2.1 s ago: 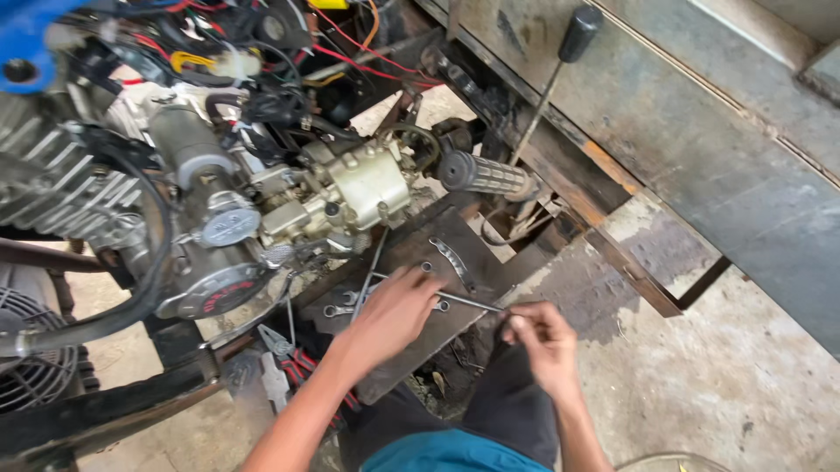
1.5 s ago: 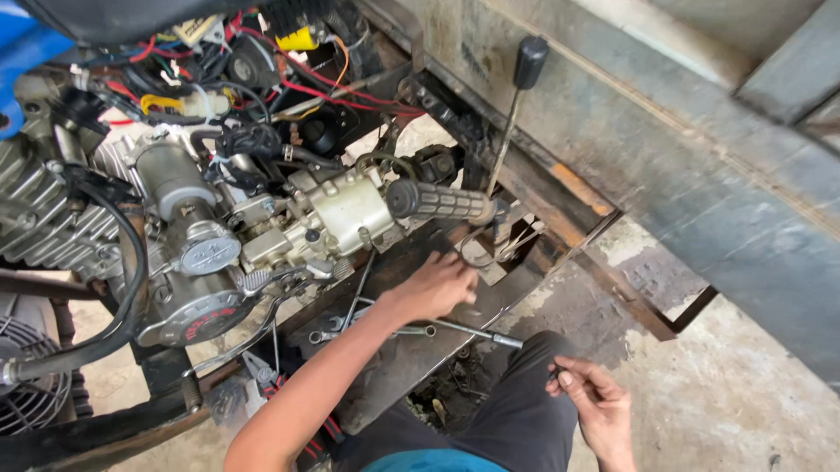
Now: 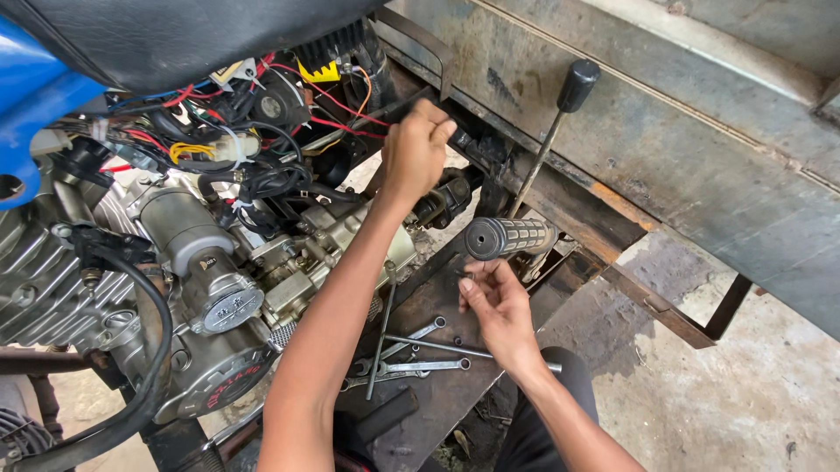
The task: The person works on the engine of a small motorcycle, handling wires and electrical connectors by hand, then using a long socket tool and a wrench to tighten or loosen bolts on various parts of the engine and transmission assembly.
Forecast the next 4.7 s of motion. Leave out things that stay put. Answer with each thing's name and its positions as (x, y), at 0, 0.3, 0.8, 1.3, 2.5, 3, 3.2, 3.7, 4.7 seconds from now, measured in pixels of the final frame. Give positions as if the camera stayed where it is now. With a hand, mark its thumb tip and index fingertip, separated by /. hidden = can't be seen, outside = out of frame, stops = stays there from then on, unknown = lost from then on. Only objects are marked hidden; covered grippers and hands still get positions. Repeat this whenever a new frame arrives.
flat metal linkage bar: hidden (422, 103) (431, 136) (427, 147) stops
small dark bolt: (466, 275) (464, 241) (460, 188) (457, 141) hidden hidden hidden hidden hidden
left hand: (452, 122)/(447, 118) (431, 117)/(430, 125) (441, 109)/(445, 112) (450, 116)/(439, 121) (444, 120)/(440, 125) stops
right hand: (467, 281)/(468, 269) (461, 255)/(457, 256) (460, 204)/(462, 197) (461, 146)/(466, 139) (448, 137)/(453, 127) (447, 131)/(456, 140) (450, 126)/(460, 142) (451, 132)/(457, 131) (447, 136)/(462, 125)

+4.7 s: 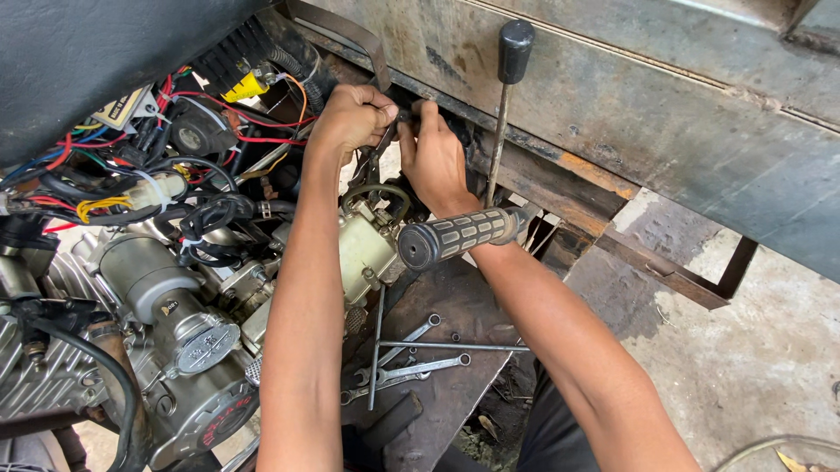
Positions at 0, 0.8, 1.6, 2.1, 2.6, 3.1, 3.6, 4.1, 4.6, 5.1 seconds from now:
right hand: (402, 126)/(416, 111) (409, 126)/(405, 120) (402, 118)/(407, 126) (404, 111)/(404, 139) (398, 113)/(402, 131) (399, 110)/(397, 143) (395, 120)/(402, 130) (407, 105)/(400, 142) (402, 108)/(395, 151) (390, 119)/(396, 134)

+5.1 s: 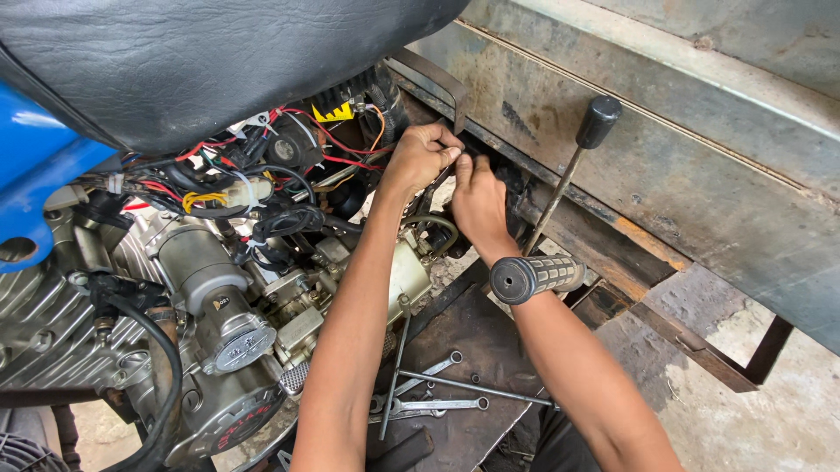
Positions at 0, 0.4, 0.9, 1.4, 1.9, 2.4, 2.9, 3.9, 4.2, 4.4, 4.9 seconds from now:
left hand: (460, 150)/(463, 142) (458, 150)/(461, 142) (453, 157)/(464, 143) (446, 154)/(463, 144) (448, 153)/(465, 144) (450, 152)/(468, 144) (450, 154)/(468, 143) (447, 151)/(465, 140) (446, 152)/(465, 141) (445, 150)/(461, 144) (410, 240)/(427, 204)
right hand: (462, 157)/(459, 170) (474, 147)/(463, 172) (465, 154)/(458, 177) (470, 146)/(459, 179) (464, 152)/(468, 167) (461, 158)/(463, 171) (464, 157)/(460, 173) (463, 152)/(449, 175) (461, 154)/(461, 167) (458, 162)/(455, 174) (532, 406)/(540, 386)

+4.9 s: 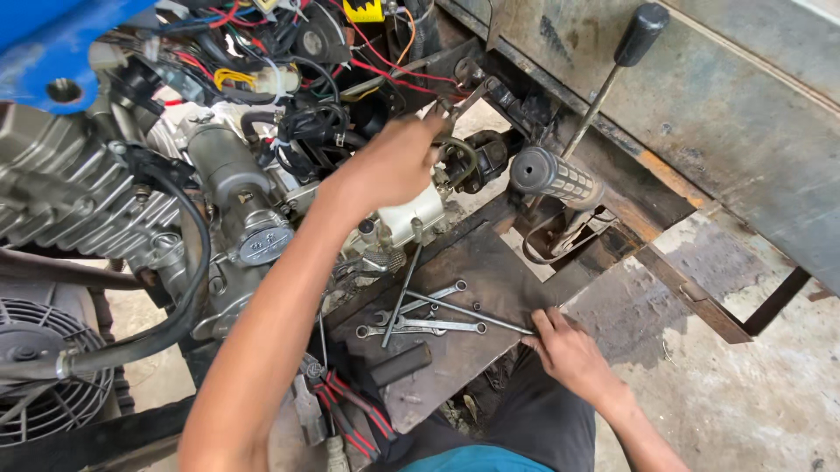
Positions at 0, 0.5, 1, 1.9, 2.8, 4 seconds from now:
T-handle socket wrench: (472, 313) (543, 322) (564, 291) (621, 205) (580, 165) (592, 170)
left hand: (424, 154)/(445, 121) (363, 268)/(375, 265) (717, 423)/(708, 421) (622, 228)/(642, 232) (466, 147)/(455, 133) (440, 120)/(446, 120)
right hand: (525, 340)/(535, 323) (584, 380)/(584, 366) unknown

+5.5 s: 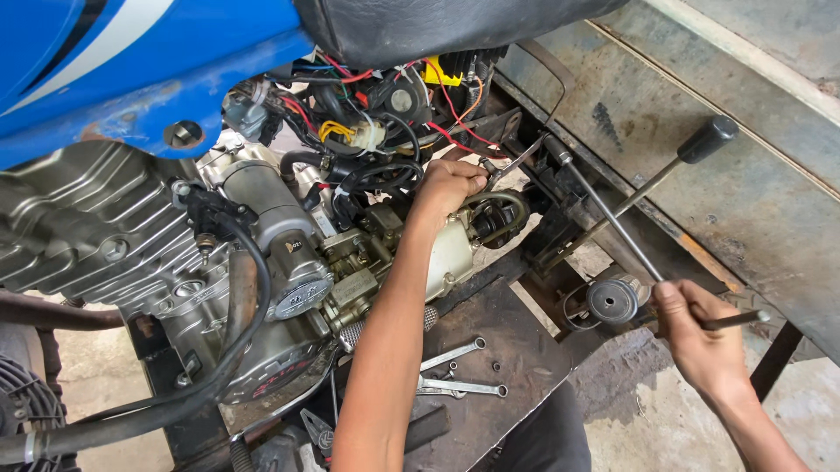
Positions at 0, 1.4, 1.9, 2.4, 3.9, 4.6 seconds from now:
T-handle socket wrench: (619, 229) (613, 229) (666, 301) (566, 415) (520, 349) (520, 349)
left hand: (485, 181)/(489, 174) (487, 183)/(488, 179) (465, 192)/(477, 165) (479, 178)/(479, 175) (488, 186)/(491, 172) (489, 183)/(488, 169)
right hand: (661, 287)/(653, 309) (658, 305)/(654, 307) (734, 392)/(711, 398) (599, 458)/(606, 468) (549, 384)/(509, 371) (516, 279)/(521, 263)

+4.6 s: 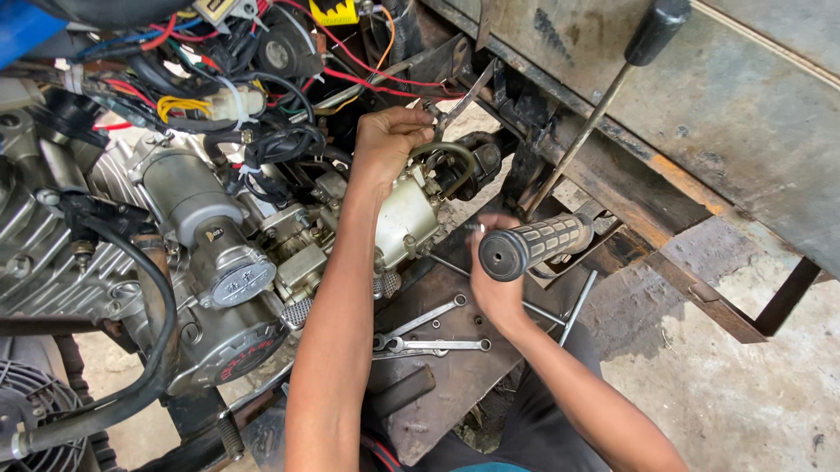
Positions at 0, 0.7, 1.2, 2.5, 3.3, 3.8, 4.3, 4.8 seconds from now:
flat metal linkage bar: (470, 96) (460, 101) (460, 104) (466, 105) (452, 111) (455, 103) stops
left hand: (437, 132)/(434, 117) (432, 133)/(432, 124) (428, 134)/(430, 129) (441, 134)/(438, 133) (428, 118)/(432, 118) (433, 133)/(434, 129) (429, 136)/(433, 132) (414, 132)/(420, 130)
right hand: (477, 233)/(481, 216) (488, 154)/(486, 149) (443, 278)/(442, 268) (457, 276)/(479, 281) (485, 121)/(476, 135) (477, 63)/(480, 63) (469, 77)/(483, 54) (471, 84)/(504, 73)

